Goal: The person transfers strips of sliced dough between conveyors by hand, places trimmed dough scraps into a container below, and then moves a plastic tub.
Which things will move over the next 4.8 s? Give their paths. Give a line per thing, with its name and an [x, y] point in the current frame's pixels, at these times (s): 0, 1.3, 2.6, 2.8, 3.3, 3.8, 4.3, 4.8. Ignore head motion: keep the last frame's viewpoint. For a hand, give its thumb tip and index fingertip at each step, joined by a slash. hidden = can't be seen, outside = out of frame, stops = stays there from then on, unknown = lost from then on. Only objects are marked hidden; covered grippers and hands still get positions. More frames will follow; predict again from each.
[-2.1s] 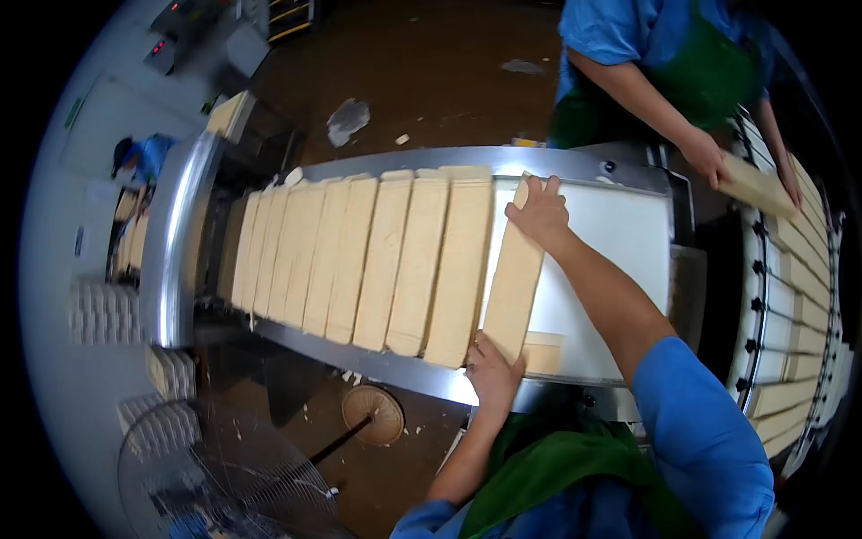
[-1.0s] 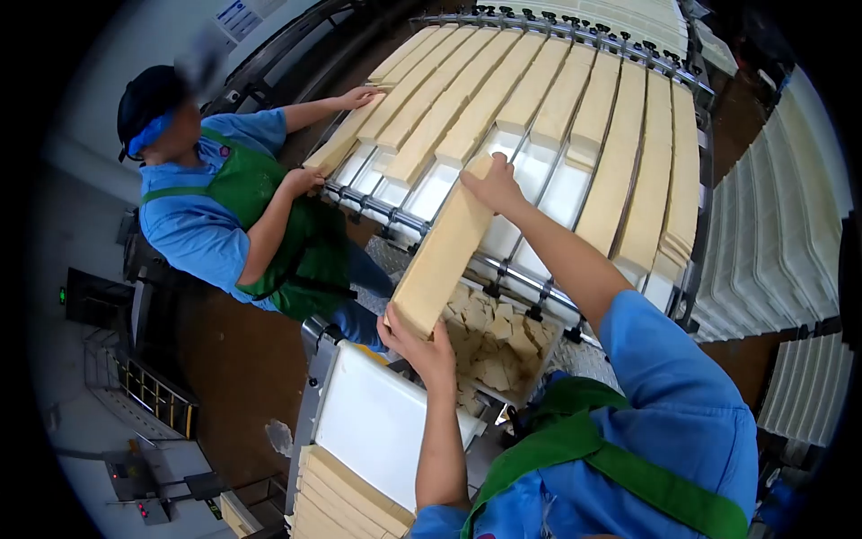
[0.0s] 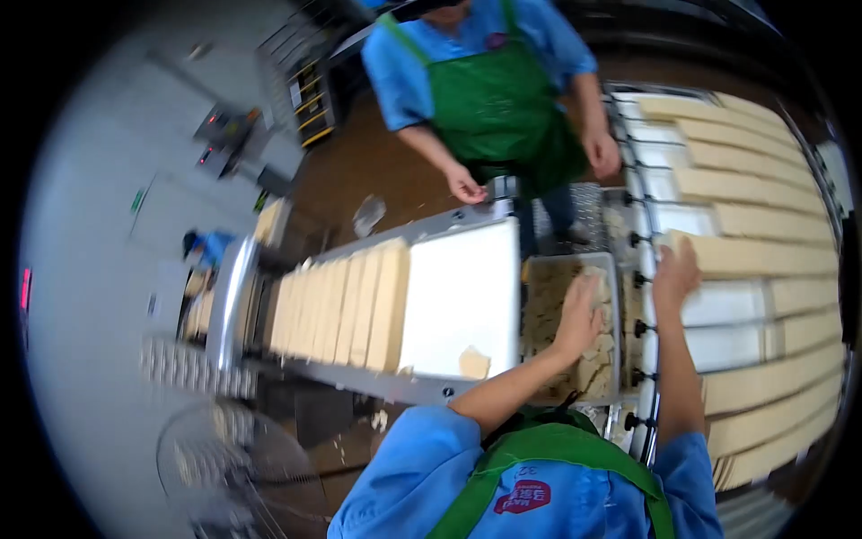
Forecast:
long sliced dough strip: [366, 307] [366, 307] [366, 307] [390, 304] [393, 303] [432, 303] [540, 313] [685, 357]
left hand: [597, 308]/[595, 276] [459, 496]/[470, 487] [412, 353]/[381, 347] [387, 362]/[364, 360] [392, 353]/[366, 344] [409, 356]/[389, 334] [471, 343]/[461, 305] [624, 387]/[645, 348]
right hand: [664, 259]/[667, 246] [658, 264]/[661, 254] [659, 261]/[657, 248] [578, 271]/[572, 256] [382, 268]/[390, 247] [426, 262]/[450, 242] [584, 295]/[626, 301] [749, 330]/[755, 341]

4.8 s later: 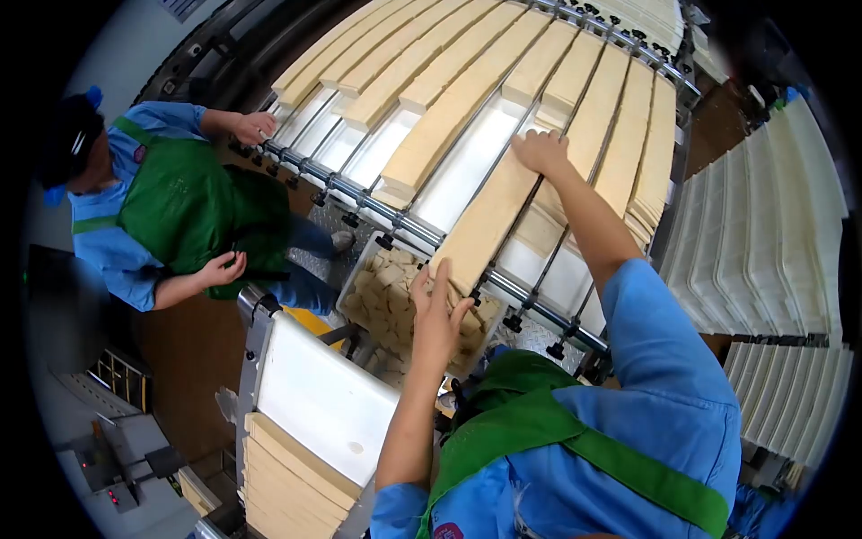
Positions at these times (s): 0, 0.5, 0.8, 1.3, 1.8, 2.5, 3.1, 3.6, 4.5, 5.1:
long sliced dough strip: [488, 221] [510, 178] [516, 168] [525, 155] stops
long sliced dough strip: [293, 482] [293, 482] [293, 482] [293, 482] [293, 482] [297, 460] [312, 421] [381, 283] [481, 148] [481, 148]
left hand: [469, 301]/[444, 263] [486, 245]/[469, 211] [491, 224]/[482, 191] [419, 348]/[378, 332] [347, 492]/[335, 498] [341, 482]/[327, 496] [352, 461]/[325, 463] [374, 361]/[324, 346] [379, 310]/[363, 283] [474, 409]/[470, 391]
right hand: [513, 139]/[531, 137] [536, 113]/[548, 113] [532, 120]/[544, 102] [471, 214]/[469, 210] [383, 372]/[376, 375] [270, 449]/[255, 432] [274, 396]/[271, 361] [406, 192]/[444, 167] [557, 192]/[559, 177] [762, 311]/[755, 304]

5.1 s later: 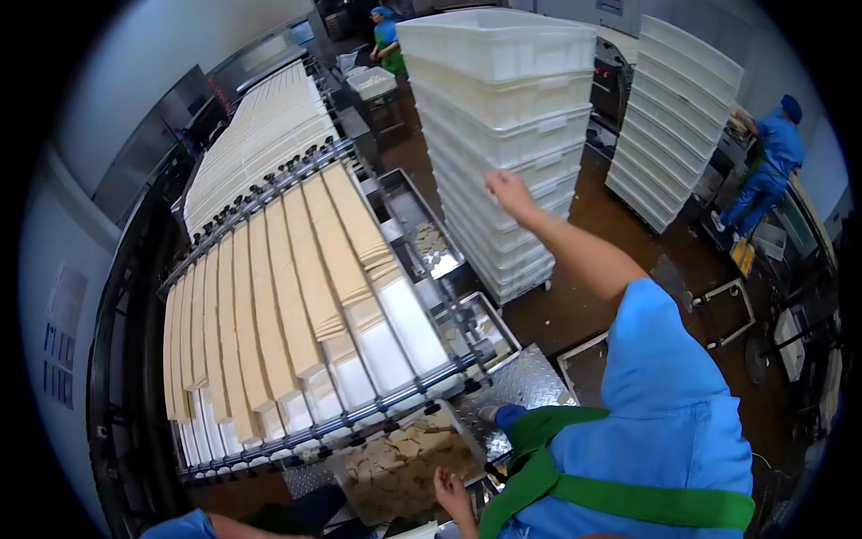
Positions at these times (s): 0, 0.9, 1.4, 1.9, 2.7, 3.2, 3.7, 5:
white plastic tub: [498, 47] [499, 32] [591, 60] [636, 252] [464, 447] [401, 489] [421, 472] [387, 471]
left hand: [454, 475]/[439, 469] [514, 421]/[502, 418] [522, 355]/[514, 347] [652, 287]/[624, 279] [523, 460]/[518, 459] [491, 466]/[487, 469] [493, 465]/[488, 470] [456, 498]/[444, 506]
right hand: [487, 176]/[484, 181] [561, 29]/[548, 45] [698, 82]/[674, 75] [752, 313]/[741, 303] [560, 369]/[551, 362] [483, 432]/[477, 420] [520, 385]/[513, 379] [464, 441]/[466, 440]

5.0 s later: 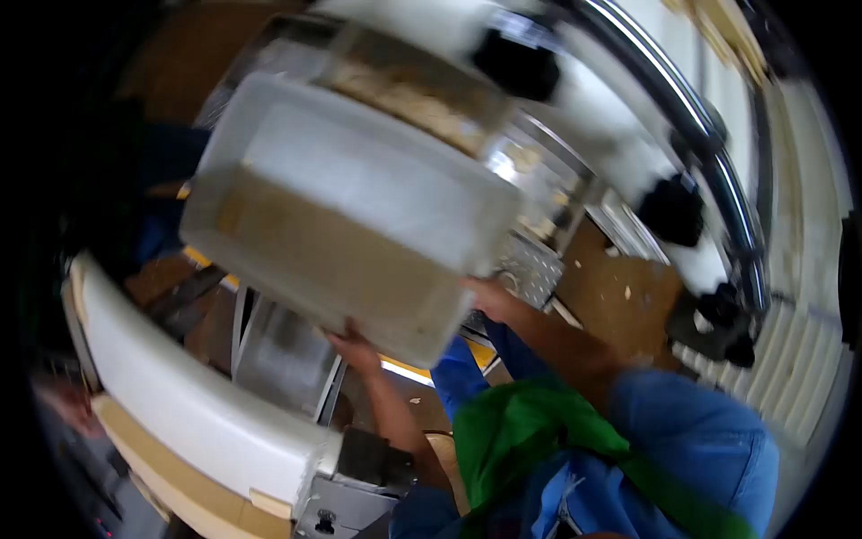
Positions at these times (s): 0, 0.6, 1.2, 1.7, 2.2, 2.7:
white plastic tub: [347, 216] [423, 232] [412, 216] [319, 231] stops
left hand: [353, 321]/[327, 313] [359, 315]/[341, 299] [371, 302]/[351, 289] [421, 404]/[419, 397] [409, 448]/[403, 435] [393, 459]/[393, 449]
right hand: [457, 276]/[453, 272] [450, 241]/[446, 254] [457, 235]/[437, 250] [535, 327]/[542, 328] [698, 366]/[711, 351] [757, 320]/[766, 281]

